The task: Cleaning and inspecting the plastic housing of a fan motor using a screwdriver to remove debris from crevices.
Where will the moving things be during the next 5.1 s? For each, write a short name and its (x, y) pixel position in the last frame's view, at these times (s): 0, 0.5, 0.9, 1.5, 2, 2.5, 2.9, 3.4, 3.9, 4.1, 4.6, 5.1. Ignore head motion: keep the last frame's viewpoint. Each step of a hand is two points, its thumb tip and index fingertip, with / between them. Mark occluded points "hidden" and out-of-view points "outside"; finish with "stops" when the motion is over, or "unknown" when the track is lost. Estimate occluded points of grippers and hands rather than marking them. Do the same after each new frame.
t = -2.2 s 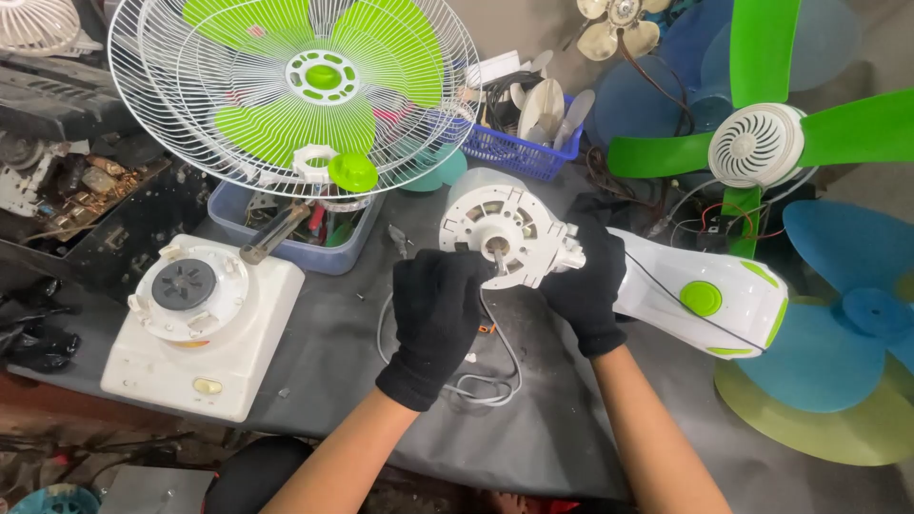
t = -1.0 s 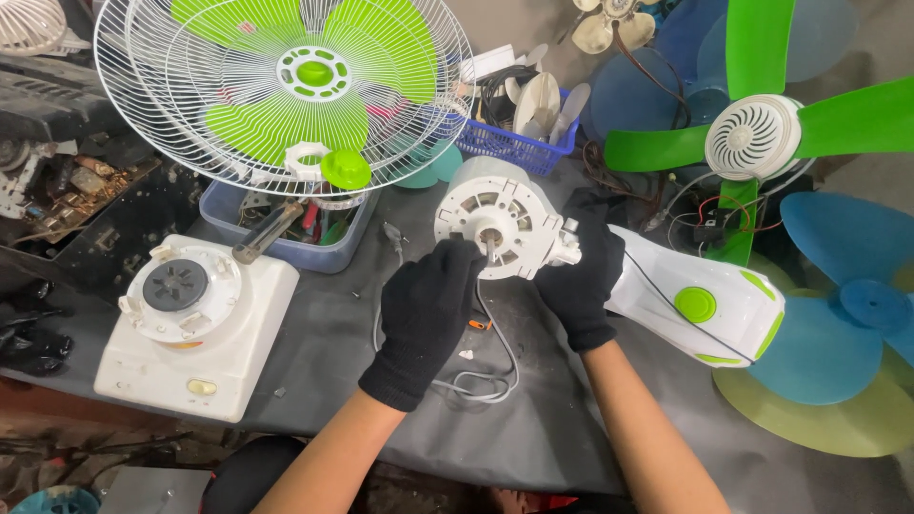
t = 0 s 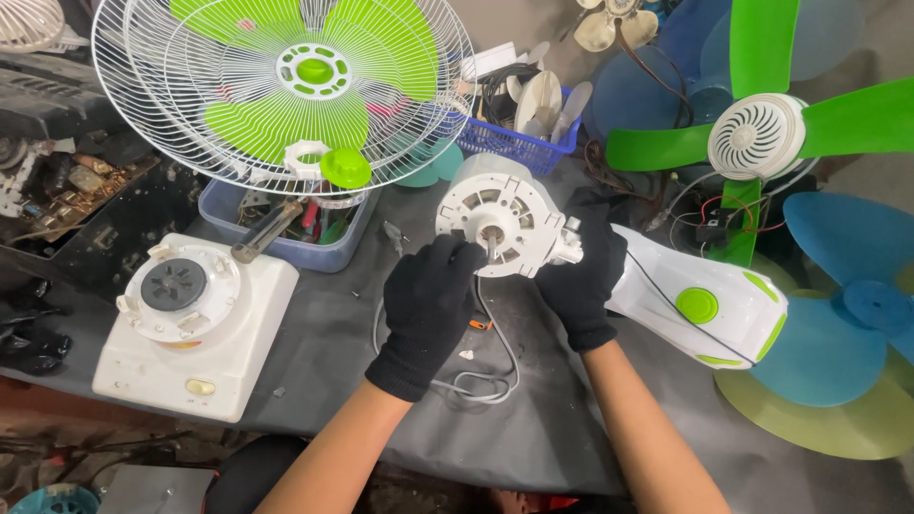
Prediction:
left hand: (474, 258)/(482, 254) (472, 242)/(466, 252) (493, 255)/(483, 248) (491, 259)/(481, 252) (488, 248)/(478, 248) (497, 254)/(488, 245) (507, 255)/(488, 241) (500, 249)/(484, 239) (500, 256)/(493, 246) (496, 254)/(495, 244) (481, 257)/(489, 253) (487, 252)/(488, 245)
right hand: (551, 222)/(563, 222) (545, 223)/(558, 225) (544, 211)/(563, 220) (539, 212)/(564, 212) (547, 209)/(568, 202) (565, 191)/(561, 198) (552, 201)/(571, 191) (543, 211)/(569, 198) (549, 206)/(564, 201) (549, 206)/(562, 204) (541, 209)/(563, 213) (552, 200)/(564, 204)

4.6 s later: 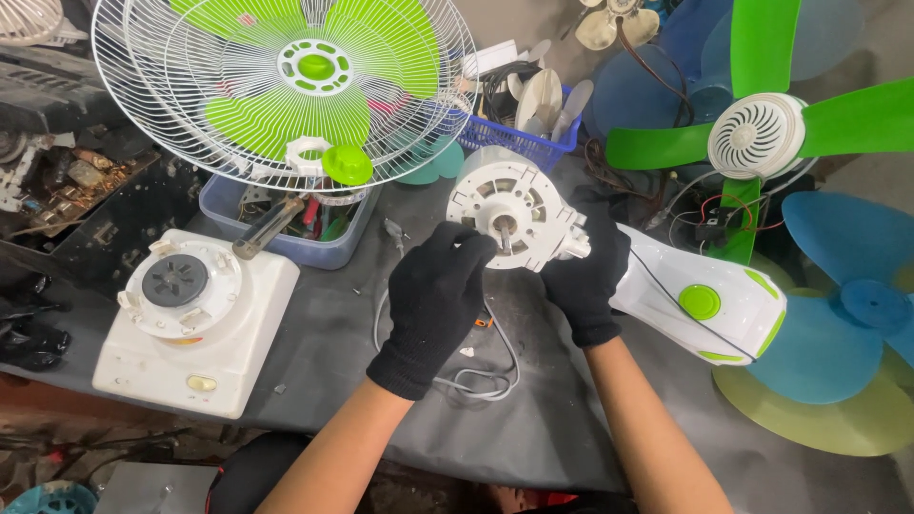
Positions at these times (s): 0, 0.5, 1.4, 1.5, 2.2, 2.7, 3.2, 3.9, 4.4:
white fan body with motor housing and green-trimmed base: (574, 241) (578, 241) (592, 231) (591, 231) (580, 233) (586, 244) (596, 242) (597, 245) (590, 242)
orange and black screwdriver: (480, 323) (480, 323) (464, 314) (475, 304) (428, 252) (434, 261) (443, 268) (444, 296) (444, 300)
left hand: (485, 254)/(493, 249) (491, 248)/(492, 241) (464, 328)/(476, 317) (476, 319)/(488, 302) (432, 245)/(455, 220) (442, 249)/(466, 227) (447, 245)/(467, 224) (449, 226)/(470, 262) (443, 223)/(466, 265)
right hand: (544, 206)/(566, 210) (556, 198)/(567, 201) (555, 201)/(576, 196) (552, 204)/(575, 196) (541, 235)/(572, 200) (544, 262)/(577, 218) (561, 267)/(593, 222) (550, 262)/(580, 219) (571, 281)/(609, 232)

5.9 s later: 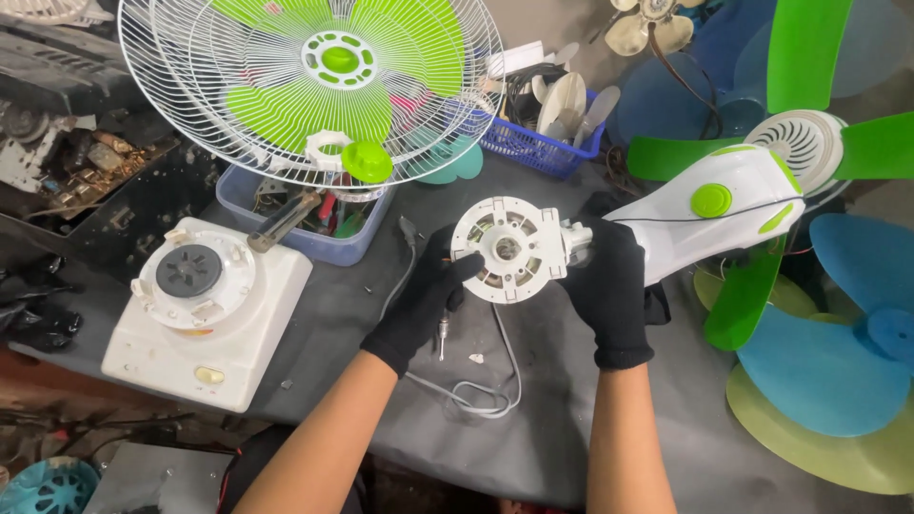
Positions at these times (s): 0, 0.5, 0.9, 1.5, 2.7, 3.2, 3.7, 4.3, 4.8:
white fan body with motor housing and green-trimmed base: (574, 240) (582, 249) (591, 261) (580, 244) (576, 257) stops
orange and black screwdriver: (444, 317) (443, 317) (446, 323) hidden (431, 268) (452, 300) hidden hidden hidden
left hand: (481, 256)/(465, 223) (482, 253)/(468, 229) (492, 267)/(479, 228) (462, 244)/(444, 194) (442, 251)/(437, 252) (483, 294)/(466, 304) (487, 299)/(471, 314) (494, 298)/(480, 318) (494, 297)/(482, 317)
right hand: (554, 260)/(568, 223) (608, 257)/(576, 268) (616, 239)/(590, 238) (605, 209)/(571, 203) (606, 225)/(576, 213) (611, 228)/(580, 219) stops

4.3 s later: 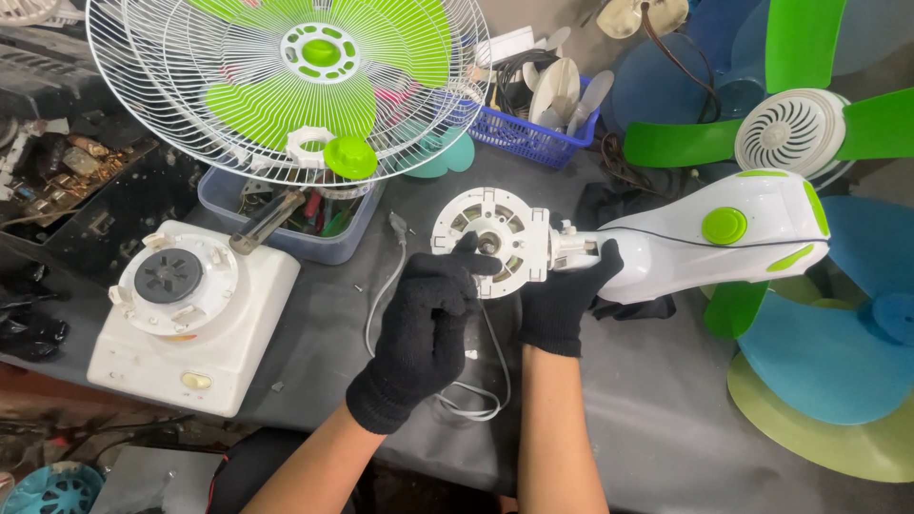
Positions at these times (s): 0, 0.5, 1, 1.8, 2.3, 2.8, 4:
orange and black screwdriver: hidden hidden (465, 285) (472, 266) (478, 265) (483, 270) (502, 264)
left hand: (475, 294)/(460, 314) (475, 293)/(464, 313) (497, 291)/(480, 250) (501, 288)/(507, 267) (503, 283)/(511, 264) (500, 286)/(516, 273) (515, 282)/(530, 271)

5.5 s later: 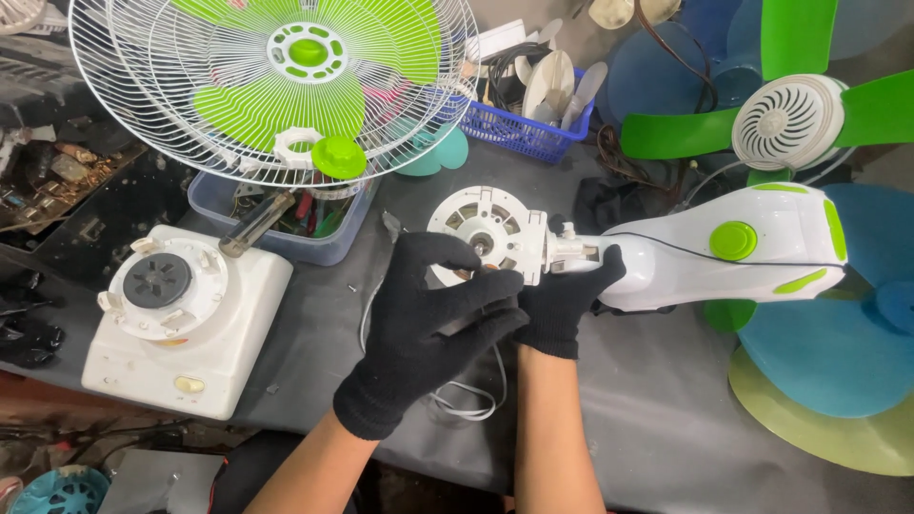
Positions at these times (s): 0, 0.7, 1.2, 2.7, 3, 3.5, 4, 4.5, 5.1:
white fan body with motor housing and green-trimmed base: (573, 253) (576, 254) (571, 254) (573, 254) (577, 254) (576, 253) (586, 254) (574, 249) (552, 228)
orange and black screwdriver: (483, 273) (450, 259) hidden (481, 276) (444, 271) (381, 263) (427, 331) (451, 327) (456, 318)
left hand: (507, 300)/(516, 276) (475, 266)/(460, 240) (476, 291)/(498, 276) (472, 277)/(499, 251) (450, 269)/(480, 255) (352, 242)/(392, 246) (472, 253)/(454, 230) (459, 248)/(469, 255) (441, 237)/(439, 246)
right hand: (596, 231)/(563, 211) (616, 228)/(578, 211) (609, 226)/(567, 210) (610, 226)/(573, 212) (613, 231)/(574, 211) (614, 230)/(576, 214) (622, 227)/(587, 216) (613, 211)/(566, 203) (579, 211)/(546, 260)

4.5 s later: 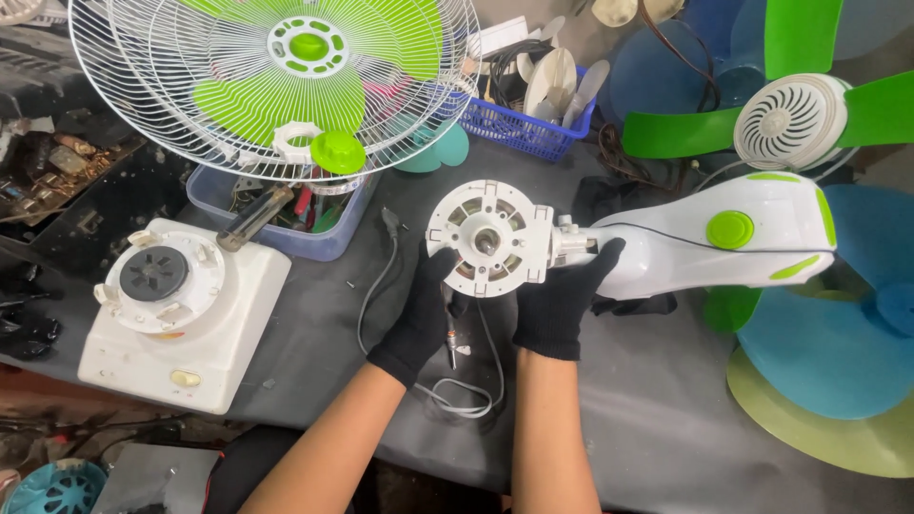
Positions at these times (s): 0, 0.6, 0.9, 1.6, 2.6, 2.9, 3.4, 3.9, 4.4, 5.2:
white fan body with motor housing and green-trimmed base: (574, 246) (553, 225) (558, 220) (552, 229) (583, 241) (572, 242) (587, 240) (582, 241) stops
orange and black screwdriver: (450, 323) (455, 314) (461, 311) (451, 318) (369, 262) (383, 253) (400, 230) (413, 246) (429, 257) (438, 261)
left hand: (459, 244)/(468, 251) (441, 232)/(439, 241) (443, 232)/(445, 244) (441, 235)/(446, 252) (330, 205)/(346, 206) (374, 223)/(355, 187) (394, 220)/(386, 170) (430, 249)/(393, 220) (458, 266)/(422, 230) (458, 268)/(427, 233)
right hand: (613, 208)/(567, 200) (580, 208)/(546, 257) (555, 244)/(577, 181) (521, 249)/(544, 213) (538, 277)/(567, 214) (530, 245)/(565, 224) (543, 287)/(570, 229) (547, 280)/(569, 227) (542, 263)/(571, 223) (535, 257)/(573, 224)

